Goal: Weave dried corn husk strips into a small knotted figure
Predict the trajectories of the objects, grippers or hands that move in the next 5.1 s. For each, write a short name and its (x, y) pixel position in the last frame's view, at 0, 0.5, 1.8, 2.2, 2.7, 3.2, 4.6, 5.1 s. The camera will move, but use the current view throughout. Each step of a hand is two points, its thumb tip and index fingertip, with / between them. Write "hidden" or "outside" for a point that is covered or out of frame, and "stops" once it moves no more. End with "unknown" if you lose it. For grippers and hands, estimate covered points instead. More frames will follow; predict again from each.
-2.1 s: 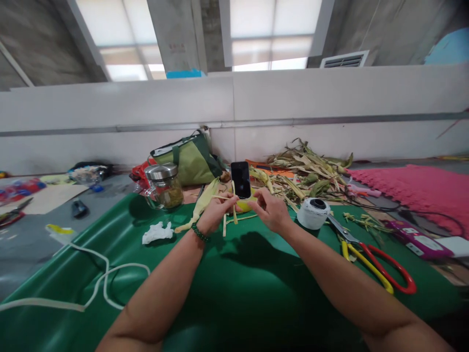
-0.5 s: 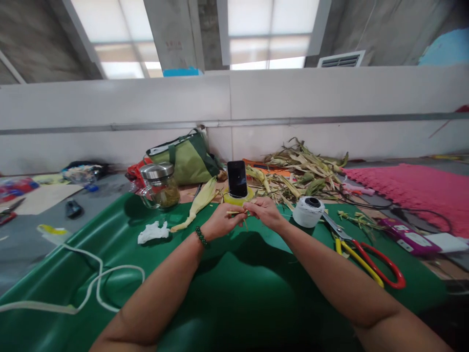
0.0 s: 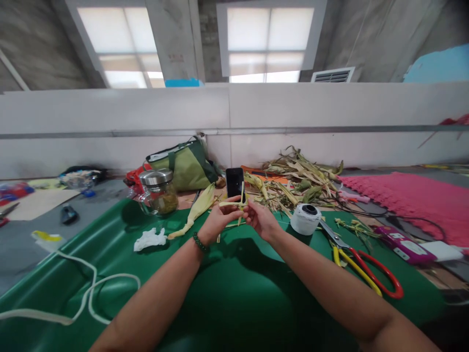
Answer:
knotted pale corn husk strips: (241, 205) (236, 206) (240, 214) (239, 213) (244, 221) (240, 203) (243, 223) (246, 220)
left hand: (244, 211)/(241, 198) (238, 201)/(244, 208) (242, 214)/(243, 219) (243, 213)/(244, 219) (251, 225)/(248, 230) (239, 202)/(243, 197) (251, 227)/(246, 235) (247, 219)/(248, 222)
right hand: (244, 197)/(245, 208) (244, 201)/(249, 215) (240, 219)/(241, 223) (240, 219)/(241, 222) (244, 208)/(259, 223) (251, 196)/(250, 210) (240, 214)/(253, 220) (247, 202)/(260, 216)

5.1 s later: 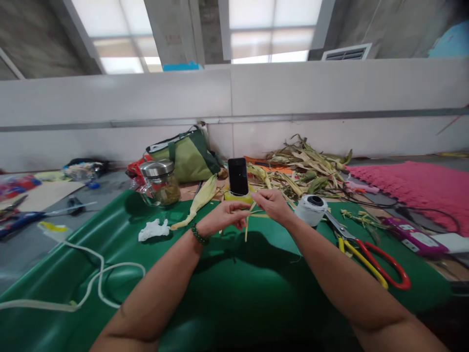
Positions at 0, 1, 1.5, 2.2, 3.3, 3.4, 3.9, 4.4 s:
knotted pale corn husk strips: (248, 211) (243, 208) (243, 200) (242, 200) (243, 204) (243, 203) (242, 200) (240, 200)
left hand: (249, 210)/(250, 214) (243, 212)/(246, 218) (237, 204)/(242, 202) (245, 207)/(248, 196) (247, 208)/(252, 205) (247, 207)/(250, 202) stops
right hand: (249, 194)/(263, 207) (242, 206)/(244, 210) (246, 201)/(249, 211) (243, 204)/(242, 208) (241, 201)/(249, 206) (240, 202)/(248, 207) (241, 198)/(246, 204) (244, 201)/(239, 195)

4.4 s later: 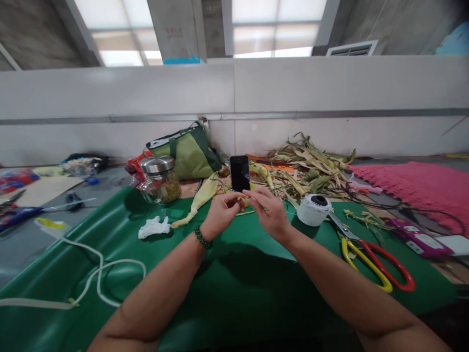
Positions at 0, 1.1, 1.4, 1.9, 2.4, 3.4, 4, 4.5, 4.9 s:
left hand: (248, 202)/(250, 201) (255, 205)/(253, 208) (253, 204)/(252, 206) (253, 206)/(244, 203) (254, 205)/(245, 201) (252, 205)/(242, 206) (251, 206)/(245, 200) (251, 212)/(251, 192) (259, 220)/(259, 198)
right hand: (247, 199)/(241, 193) (248, 201)/(248, 203) (245, 202)/(245, 205) (249, 203)/(254, 207) (249, 197)/(250, 201) (249, 202)/(250, 206) (249, 199)/(249, 205) (245, 202)/(248, 200) (247, 203)/(248, 207)

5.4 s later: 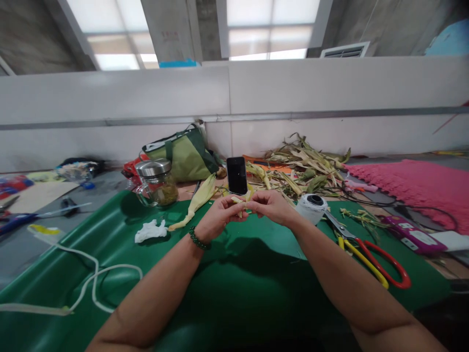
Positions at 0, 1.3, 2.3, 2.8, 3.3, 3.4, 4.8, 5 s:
knotted pale corn husk strips: (243, 202) (251, 216) (241, 202) (240, 210) (235, 197) (235, 197) (239, 202) (239, 202)
left hand: (249, 205)/(246, 207) (255, 221)/(252, 232) (247, 202)/(246, 203) (249, 213)/(244, 217) (244, 200)/(243, 195) (246, 202)/(243, 195) (243, 198)/(247, 204) (248, 209)/(245, 211)
right hand: (244, 205)/(250, 211) (249, 201)/(263, 214) (241, 212)/(248, 214) (247, 216)/(258, 226) (232, 212)/(239, 222) (230, 210)/(237, 222) (243, 196)/(251, 213) (242, 200)/(251, 216)

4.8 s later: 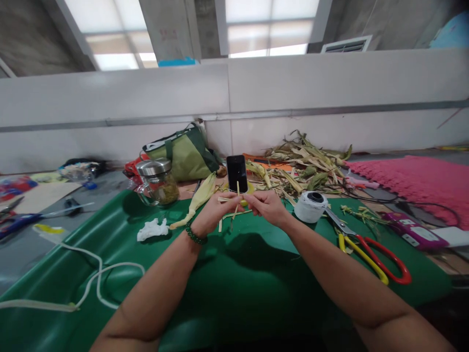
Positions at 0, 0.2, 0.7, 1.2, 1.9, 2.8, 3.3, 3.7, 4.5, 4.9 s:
knotted pale corn husk strips: (239, 199) (240, 200) (237, 198) (242, 199) (240, 199) (246, 213) (246, 213) (243, 209) (248, 223) (252, 200)
left hand: (243, 196)/(247, 202) (248, 207)/(245, 209) (244, 198)/(242, 204) (248, 207)/(244, 194) (243, 198)/(246, 200) (256, 215)/(253, 221) (255, 214)/(248, 223) (251, 213)/(245, 223) (250, 230)/(254, 233) (242, 195)/(248, 205)
right hand: (243, 194)/(251, 211) (242, 198)/(251, 214) (242, 196)/(248, 213) (246, 198)/(247, 200) (245, 201)/(242, 206) (243, 205)/(257, 218) (248, 203)/(264, 211) (243, 204)/(255, 208) (243, 211)/(259, 222) (254, 186)/(264, 205)

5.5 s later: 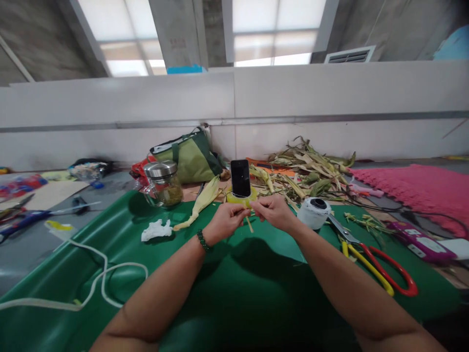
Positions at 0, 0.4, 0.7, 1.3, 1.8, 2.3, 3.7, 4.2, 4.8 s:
knotted pale corn husk strips: (248, 208) (248, 221) (246, 220) (248, 195) (241, 201) (247, 201) stops
left hand: (251, 211)/(245, 223) (251, 218)/(252, 230) (249, 223)/(251, 232) (227, 182)/(239, 189) (245, 197)/(240, 206) (247, 199)/(248, 199) (241, 204)/(245, 196) (249, 203)/(252, 197) (248, 200)/(250, 193)
right hand: (250, 200)/(262, 216) (248, 209)/(259, 222) (246, 210)/(261, 222) (251, 196)/(253, 207) (245, 208)/(252, 221) (249, 202)/(251, 203) (252, 202)/(249, 206) (248, 204)/(242, 208) (247, 206)/(244, 211)

